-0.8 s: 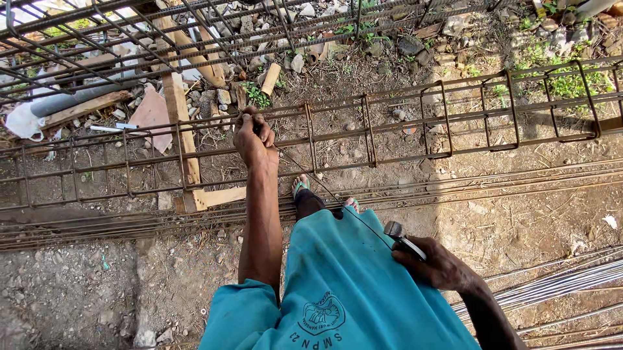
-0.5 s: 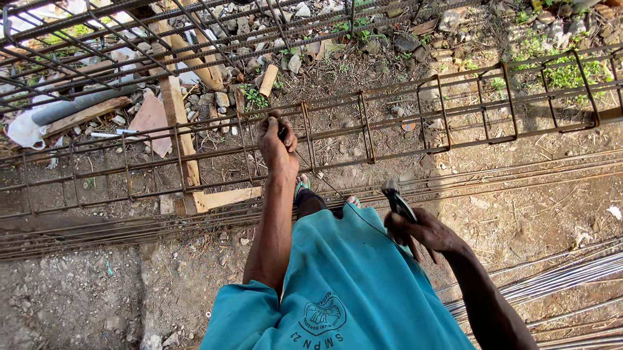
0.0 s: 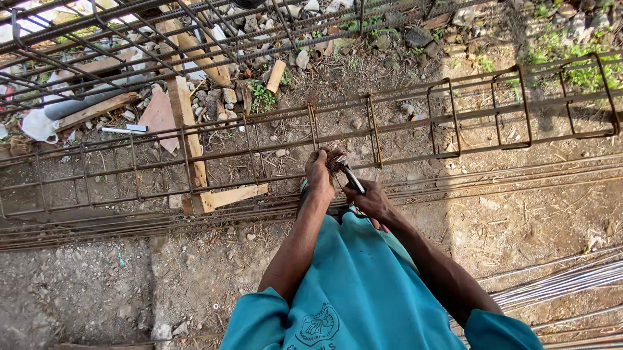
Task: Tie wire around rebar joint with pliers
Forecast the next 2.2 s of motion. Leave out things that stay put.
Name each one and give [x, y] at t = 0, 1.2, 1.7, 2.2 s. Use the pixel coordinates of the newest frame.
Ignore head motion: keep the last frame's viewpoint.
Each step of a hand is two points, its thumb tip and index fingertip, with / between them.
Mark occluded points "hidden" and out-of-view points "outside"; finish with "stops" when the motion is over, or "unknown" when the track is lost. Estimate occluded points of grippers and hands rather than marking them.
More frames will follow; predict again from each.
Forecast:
steel pliers with red handles: [356, 184] [335, 167] [330, 160] [330, 156]
thin dark tie wire: [334, 173] [320, 149] [311, 144] [309, 141]
left hand: [323, 152]/[330, 151] [323, 138]/[326, 138] [314, 129]/[312, 127] [312, 136]/[312, 139]
right hand: [346, 192]/[346, 194] [325, 164]/[328, 162] [322, 156]/[322, 157] [325, 154]/[324, 155]

